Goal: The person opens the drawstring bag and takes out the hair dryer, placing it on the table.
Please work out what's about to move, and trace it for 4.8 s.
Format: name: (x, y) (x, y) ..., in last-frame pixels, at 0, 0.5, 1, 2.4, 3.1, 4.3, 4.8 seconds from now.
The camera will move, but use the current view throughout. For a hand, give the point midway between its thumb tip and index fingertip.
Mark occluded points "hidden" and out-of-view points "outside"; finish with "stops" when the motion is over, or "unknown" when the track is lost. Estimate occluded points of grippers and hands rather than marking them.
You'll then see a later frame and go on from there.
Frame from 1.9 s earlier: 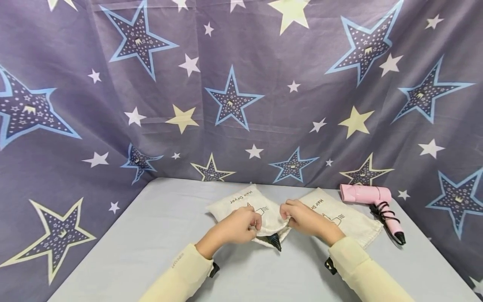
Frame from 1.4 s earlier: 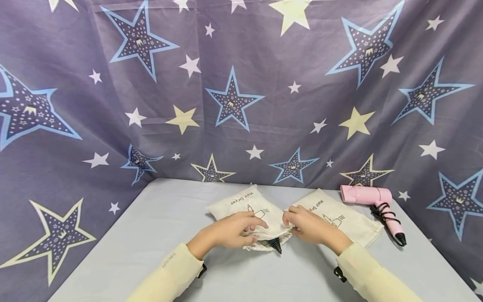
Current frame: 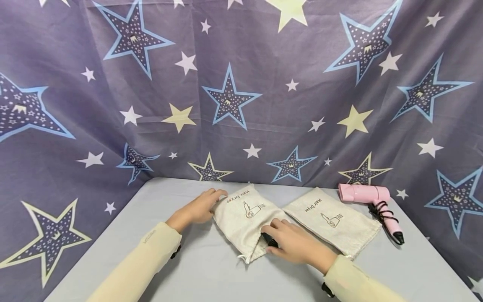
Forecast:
cream drawstring bag: (248, 221) (247, 219) (246, 218) (242, 217) (234, 214) (229, 206) (228, 210)
dark teal hair dryer: (269, 238) hidden hidden (266, 225) (264, 226) (252, 219) (252, 220)
left hand: (213, 202) (211, 204) (209, 202) (206, 198) (195, 194) (193, 193) (210, 194)
right hand: (257, 238) (255, 235) (258, 235) (264, 227) (267, 228) stops

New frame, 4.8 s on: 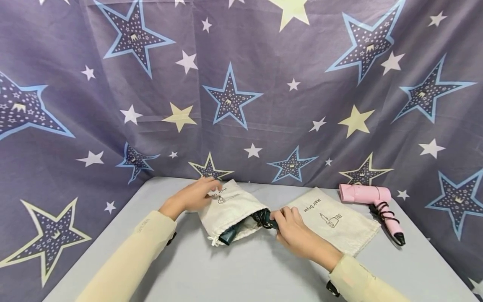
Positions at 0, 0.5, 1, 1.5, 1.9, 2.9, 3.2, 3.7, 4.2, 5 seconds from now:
cream drawstring bag: (229, 210) (230, 216) (229, 217) (221, 214) (217, 212) (214, 202) (212, 204) (210, 207) (210, 211) (211, 213)
dark teal hair dryer: (253, 220) (255, 220) (255, 219) (250, 214) (249, 210) (252, 206) (252, 207) (254, 212) (266, 200) (258, 184)
left hand: (210, 193) (233, 192) (234, 191) (220, 183) (212, 183) (210, 227) (208, 230) (200, 230) (194, 235) (193, 240)
right hand: (268, 224) (269, 224) (270, 225) (272, 222) (272, 221) (275, 218) (275, 219) (281, 222) (292, 213) (276, 196)

